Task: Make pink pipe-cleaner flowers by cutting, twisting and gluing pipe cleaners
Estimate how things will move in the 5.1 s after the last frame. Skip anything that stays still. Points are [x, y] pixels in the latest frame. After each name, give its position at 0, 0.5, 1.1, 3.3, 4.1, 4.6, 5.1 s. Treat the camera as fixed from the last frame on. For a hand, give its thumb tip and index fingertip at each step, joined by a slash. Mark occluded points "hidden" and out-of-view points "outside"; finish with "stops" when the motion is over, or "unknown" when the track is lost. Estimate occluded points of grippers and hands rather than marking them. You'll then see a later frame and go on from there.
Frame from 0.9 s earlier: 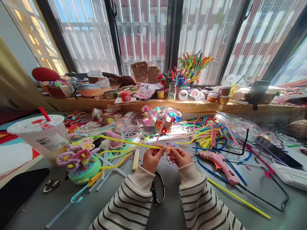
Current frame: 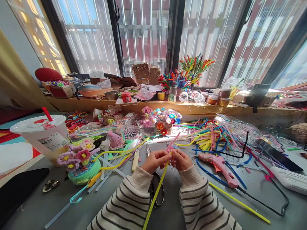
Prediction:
long yellow pipe cleaner: [158, 188] [159, 188] [162, 189] [135, 187] [143, 186] [144, 184] [141, 185]
pink pipe-cleaner flower: [169, 149] [169, 149] [170, 151] [140, 142] [145, 143] [155, 142] [155, 142]
large black-handled scissors: [155, 178] [155, 178] [155, 178] [152, 169] [175, 178] [178, 167] [181, 169]
left hand: [171, 156]/[169, 162] [172, 157]/[168, 163] [173, 158]/[168, 163] [141, 147]/[144, 145] [149, 149]/[150, 149] [157, 150]/[159, 150] [155, 150]/[156, 151]
right hand: [173, 151]/[172, 157] [173, 153]/[170, 153] [174, 149]/[173, 156] [145, 194]/[157, 178] [175, 188]/[175, 189] [177, 180]/[174, 176] unknown

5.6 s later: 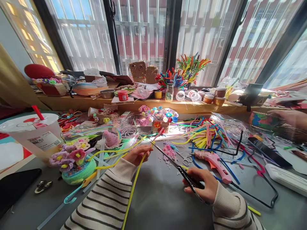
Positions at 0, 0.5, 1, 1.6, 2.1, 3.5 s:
pink pipe-cleaner flower: [153, 141] [154, 144] stops
large black-handled scissors: [180, 169] [179, 173] [177, 176] [176, 176] hidden [170, 172]
left hand: [151, 148]/[152, 150] [152, 151]/[153, 153] [152, 153]/[151, 156] [153, 153]/[153, 156] [154, 156]/[152, 158] [152, 152]/[153, 156]

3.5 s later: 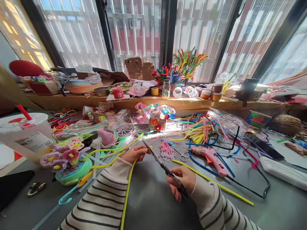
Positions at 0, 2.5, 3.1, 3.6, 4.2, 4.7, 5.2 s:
long yellow pipe cleaner: [129, 184] [122, 151] [120, 153] stops
pink pipe-cleaner flower: [152, 144] [162, 140] [163, 136] [163, 135] [155, 137] [155, 139] [155, 140]
large black-handled scissors: [166, 169] [153, 166] [151, 182] [151, 183] [151, 172] stops
left hand: [149, 150]/[149, 153] [118, 153]/[117, 152] [163, 139]/[164, 138] [163, 138]/[164, 139] [160, 143]/[162, 142] [161, 143]/[163, 141] [161, 144]/[161, 146]
right hand: [165, 182]/[170, 185] [149, 180]/[157, 177] [150, 172]/[151, 164] [149, 175]/[151, 165] [163, 143]/[163, 146] [163, 144]/[162, 146] [161, 147]/[162, 142]

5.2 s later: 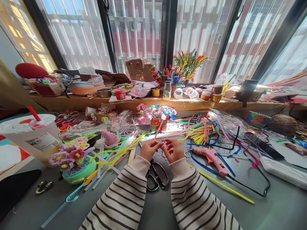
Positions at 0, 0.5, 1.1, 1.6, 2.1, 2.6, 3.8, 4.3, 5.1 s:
left hand: [163, 144]/[163, 146] [164, 145]/[164, 148] [162, 142]/[163, 148] [164, 144]/[163, 146] [161, 142]/[161, 142] [164, 145]/[165, 143] [156, 137]/[159, 135] [157, 139]/[157, 133] [160, 142]/[160, 134]

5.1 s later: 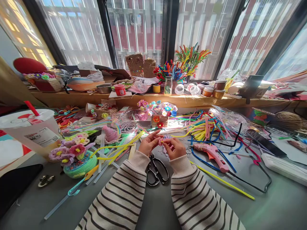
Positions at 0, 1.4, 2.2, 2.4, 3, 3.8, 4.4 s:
pink pipe-cleaner flower: [160, 139] [158, 146] [156, 143] [158, 142] [158, 138] [165, 142] [165, 142]
pink hot glue gun: [211, 151] [211, 151] [210, 150] [211, 151] [213, 140] [191, 138] [190, 139]
left hand: [161, 138]/[160, 130] [165, 141]/[164, 145] [159, 136]/[160, 138] [159, 136]/[160, 137] [157, 134]/[156, 134] [163, 139]/[162, 140] [163, 140]/[163, 140]
right hand: [164, 143]/[163, 143] [165, 142]/[163, 142] [205, 153]/[216, 153] [207, 153]/[215, 155] [207, 145]/[214, 146] [190, 146]/[197, 140] [192, 147]/[196, 139]

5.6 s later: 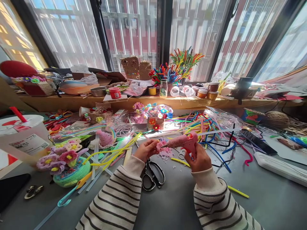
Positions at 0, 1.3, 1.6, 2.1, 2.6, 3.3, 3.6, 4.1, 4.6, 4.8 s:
pink pipe-cleaner flower: [160, 144] [161, 144] [161, 144] [157, 143] [151, 142] stops
pink hot glue gun: [186, 142] [186, 142] [186, 142] [190, 140] [199, 139] [198, 139] [199, 138] [200, 140] [197, 145] [198, 145]
left hand: [159, 142]/[159, 142] [159, 143]/[159, 142] [158, 142]/[159, 142] [156, 141]/[156, 140] [151, 139]/[151, 137] stops
right hand: [187, 150]/[189, 146] [187, 149]/[191, 143] [187, 149]/[191, 143] [189, 147]/[195, 141] [203, 139]/[199, 143] [205, 148]/[200, 146] [205, 150]/[199, 142] [197, 149]/[198, 144] [199, 150]/[200, 148] [199, 152]/[202, 149]

